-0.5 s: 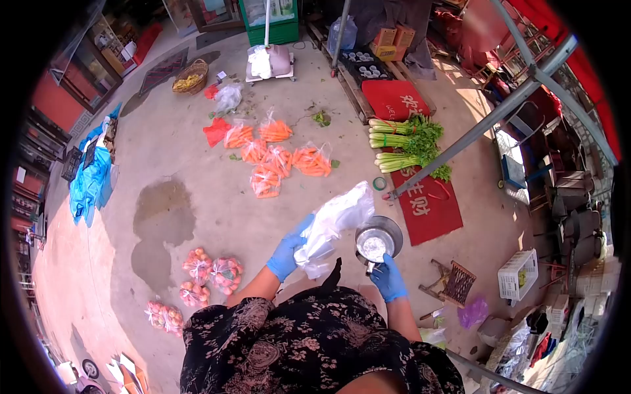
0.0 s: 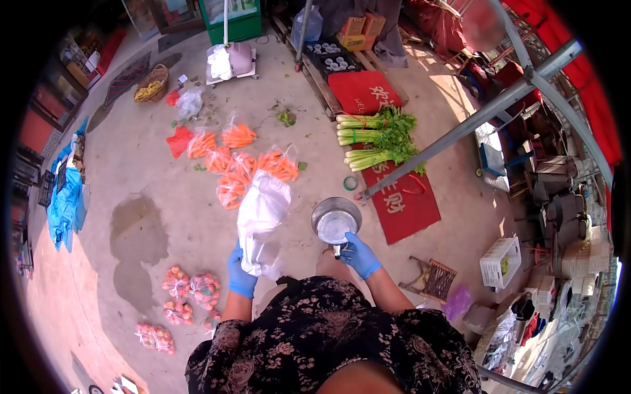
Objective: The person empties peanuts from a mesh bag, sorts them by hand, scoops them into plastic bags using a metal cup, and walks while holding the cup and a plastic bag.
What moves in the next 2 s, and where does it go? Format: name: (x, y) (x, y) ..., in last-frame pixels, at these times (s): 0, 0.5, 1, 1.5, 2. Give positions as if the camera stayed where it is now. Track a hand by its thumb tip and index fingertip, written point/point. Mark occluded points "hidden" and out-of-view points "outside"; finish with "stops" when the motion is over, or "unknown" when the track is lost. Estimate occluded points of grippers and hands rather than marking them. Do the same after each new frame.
white plastic bags: (262, 221) (283, 182) (264, 127) (277, 81) (274, 110)
metal cup with handle: (336, 221) (340, 150) (286, 114) (300, 86) (289, 110)
left hand: (242, 251)/(248, 234) (273, 206)/(280, 196) (255, 138)/(261, 134) (271, 88)/(273, 87) (268, 115)/(272, 113)
right hand: (349, 233)/(341, 240) (351, 156)/(349, 164) (298, 113)/(296, 120) (307, 86)/(307, 91) (294, 110)/(292, 114)

